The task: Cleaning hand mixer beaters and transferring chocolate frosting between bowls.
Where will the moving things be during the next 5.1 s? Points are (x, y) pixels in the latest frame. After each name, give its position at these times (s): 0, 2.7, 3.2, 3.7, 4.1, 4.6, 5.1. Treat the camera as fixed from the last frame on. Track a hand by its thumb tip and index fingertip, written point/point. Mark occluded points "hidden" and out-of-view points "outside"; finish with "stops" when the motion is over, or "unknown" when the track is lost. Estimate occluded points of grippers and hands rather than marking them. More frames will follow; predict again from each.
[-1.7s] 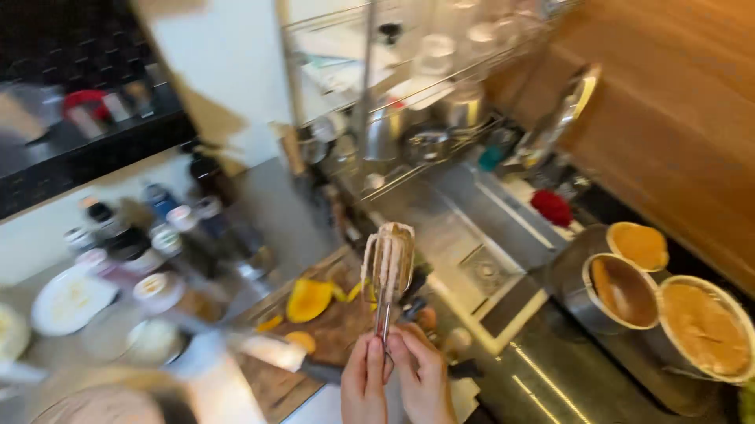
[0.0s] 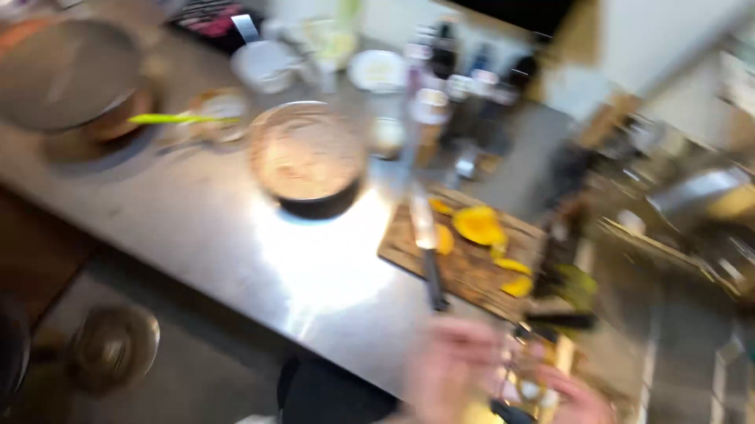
metal mixer beater: hidden hidden hidden hidden hidden (545, 368) (569, 373)
steel bowl of chocolate frosting: (307, 155) (197, 211) hidden hidden hidden hidden hidden
right hand: (507, 333)/(507, 314) (226, 221)/(234, 219) (189, 334)/(199, 327) outside (674, 411)/(670, 404) (736, 380)/(723, 372) outside

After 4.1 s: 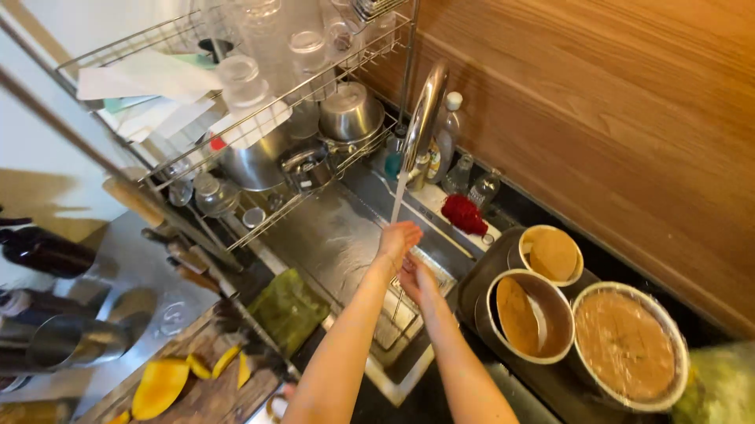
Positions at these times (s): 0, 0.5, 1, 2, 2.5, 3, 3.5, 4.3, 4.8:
metal mixer beater: hidden (384, 289) (391, 275) (387, 272) (382, 267) (380, 265) (395, 250) (380, 252) (381, 262)
left hand: (401, 228)/(401, 220) (380, 276)/(382, 287) (397, 266)/(391, 275) (377, 253)/(381, 265) (381, 250)/(382, 264) (386, 252)/(384, 267) (395, 247)/(385, 262) (375, 248)/(380, 259) (378, 248)/(385, 260)
right hand: (407, 251)/(403, 249) (399, 197)/(395, 198) (393, 169)/(390, 161) (382, 248)/(382, 263) (380, 250)/(380, 256) (389, 259)/(380, 271) (395, 239)/(388, 249) (380, 249)/(380, 251) (389, 243)/(384, 251)

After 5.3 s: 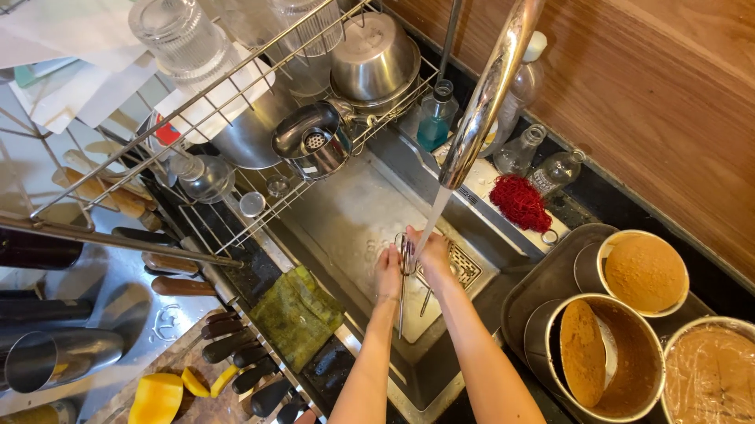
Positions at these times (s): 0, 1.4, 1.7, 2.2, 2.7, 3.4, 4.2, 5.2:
metal mixer beater: (405, 259) (415, 240) (413, 243) (424, 255) (424, 258) (416, 267) (408, 257) (417, 261)
left hand: (393, 246)/(401, 263) (411, 211)/(416, 220) (412, 214)/(412, 225) (430, 228)/(427, 243) (424, 239)/(424, 249) (409, 245)/(414, 254) (398, 238)/(402, 264) (408, 250)/(413, 255)
right hand: (407, 227)/(410, 239) (411, 238)/(409, 239) (415, 256)/(413, 255) (415, 257)/(422, 256) (426, 249)/(420, 255) (430, 266)/(421, 280) (416, 247)/(409, 251) (422, 239)/(434, 244)

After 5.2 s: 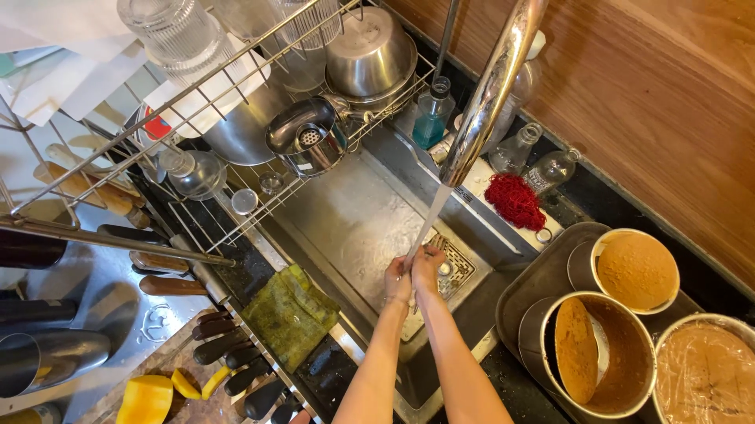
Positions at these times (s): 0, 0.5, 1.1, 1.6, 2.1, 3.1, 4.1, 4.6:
metal mixer beater: (412, 266) (402, 260) (413, 263) (420, 274) (408, 272) (409, 255) (475, 268) (430, 292)
metal mixer beater: (435, 246) (435, 246) (435, 246) (435, 246) (435, 246) (435, 246) (366, 229) (309, 278)
left hand: (403, 255)/(408, 260) (387, 245)/(394, 253) (394, 258)/(400, 260) (414, 252)/(417, 257) (401, 252)/(400, 262) (393, 234)/(399, 244) (381, 240)/(382, 238) (339, 265)/(340, 263)
right hand: (417, 243)/(429, 249) (422, 261)/(423, 258) (411, 250)/(414, 251) (419, 248)/(420, 251) (417, 256)/(405, 266) (408, 244)/(427, 251) (451, 279)/(461, 236) (402, 300)/(410, 263)

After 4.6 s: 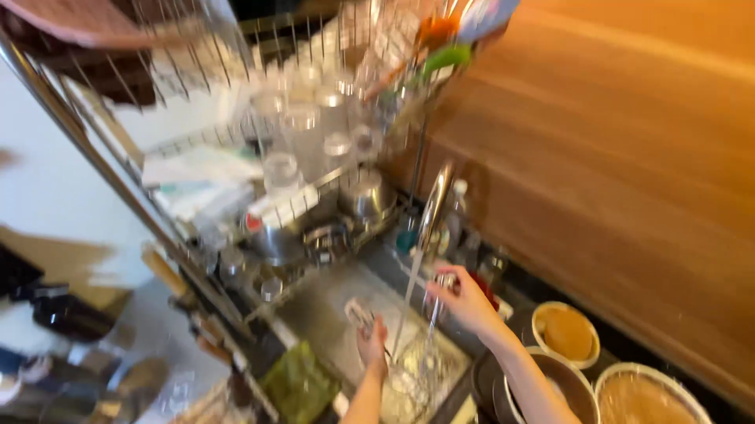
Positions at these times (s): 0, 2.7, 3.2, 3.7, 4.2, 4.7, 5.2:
metal mixer beater: (444, 290) outside outside hidden hidden hidden hidden
metal mixer beater: (361, 318) hidden (401, 320) (399, 314) (414, 328) (407, 325) (403, 328)
right hand: (431, 290)/(433, 279) outside outside unknown

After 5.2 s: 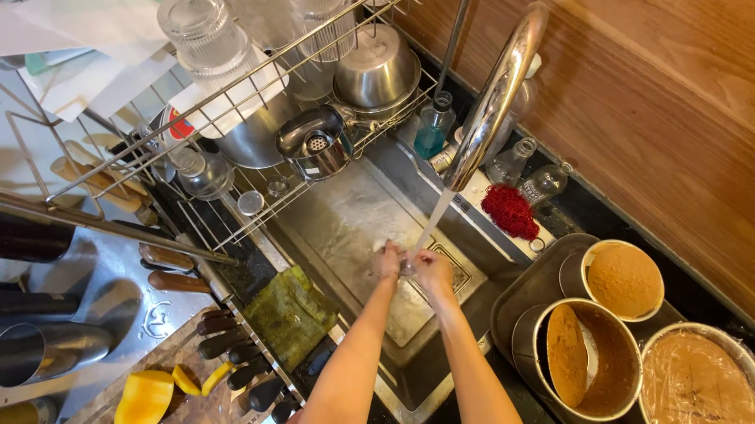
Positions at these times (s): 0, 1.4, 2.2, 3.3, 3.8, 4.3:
metal mixer beater: (405, 264) (415, 259) (423, 260) (412, 259) (421, 255) (424, 262)
left hand: (392, 238)/(397, 250) (399, 239)/(405, 242) (417, 252)/(403, 263) (412, 251)/(420, 262) (393, 239)/(410, 245) (413, 245)/(421, 251)
right hand: (409, 257)/(408, 255) (416, 266)/(416, 271) (431, 245)/(416, 245) (411, 241)/(414, 252) (439, 245)/(433, 252) (419, 258)/(418, 258)

